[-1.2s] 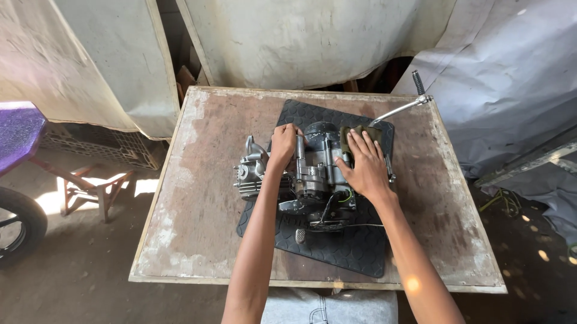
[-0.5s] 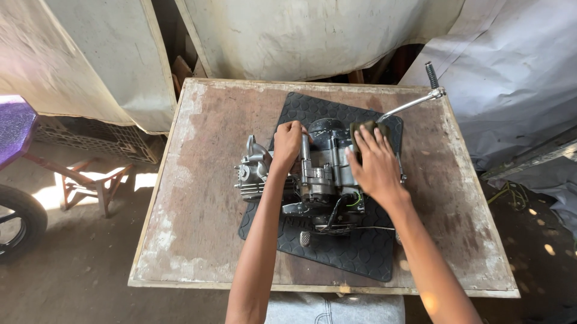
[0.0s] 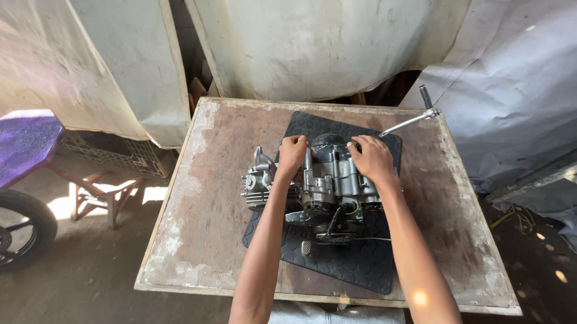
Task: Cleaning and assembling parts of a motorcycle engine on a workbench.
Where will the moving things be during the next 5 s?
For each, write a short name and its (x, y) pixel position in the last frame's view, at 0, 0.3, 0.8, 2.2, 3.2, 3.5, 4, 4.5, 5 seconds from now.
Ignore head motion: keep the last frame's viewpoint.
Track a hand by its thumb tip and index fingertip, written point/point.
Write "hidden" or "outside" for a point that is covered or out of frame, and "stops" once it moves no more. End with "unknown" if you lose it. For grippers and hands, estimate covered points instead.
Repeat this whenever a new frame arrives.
dark olive cleaning cloth: (362, 146) (376, 160) (372, 150) (403, 179) (403, 179) (403, 179) (404, 207) (422, 132) (378, 175)
right hand: (349, 146)/(352, 139) (356, 179)/(360, 156) (361, 154)/(366, 137) (354, 129)/(371, 118) (350, 168)/(360, 152) (349, 192)/(357, 165) (368, 207)/(360, 194) (443, 105)/(463, 83) (370, 216)/(366, 208)

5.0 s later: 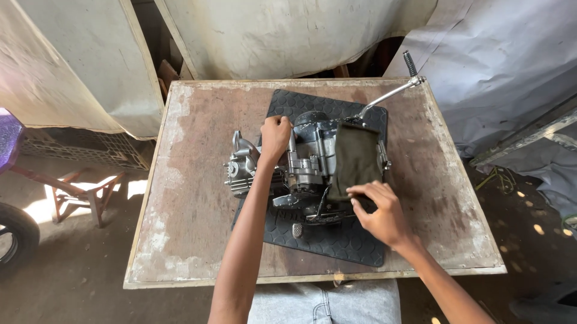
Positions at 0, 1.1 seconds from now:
dark olive cleaning cloth: (356, 160) (374, 165)
left hand: (287, 120)/(296, 130) (362, 180)/(365, 169)
right hand: (353, 200)/(349, 193) (377, 164)/(379, 149)

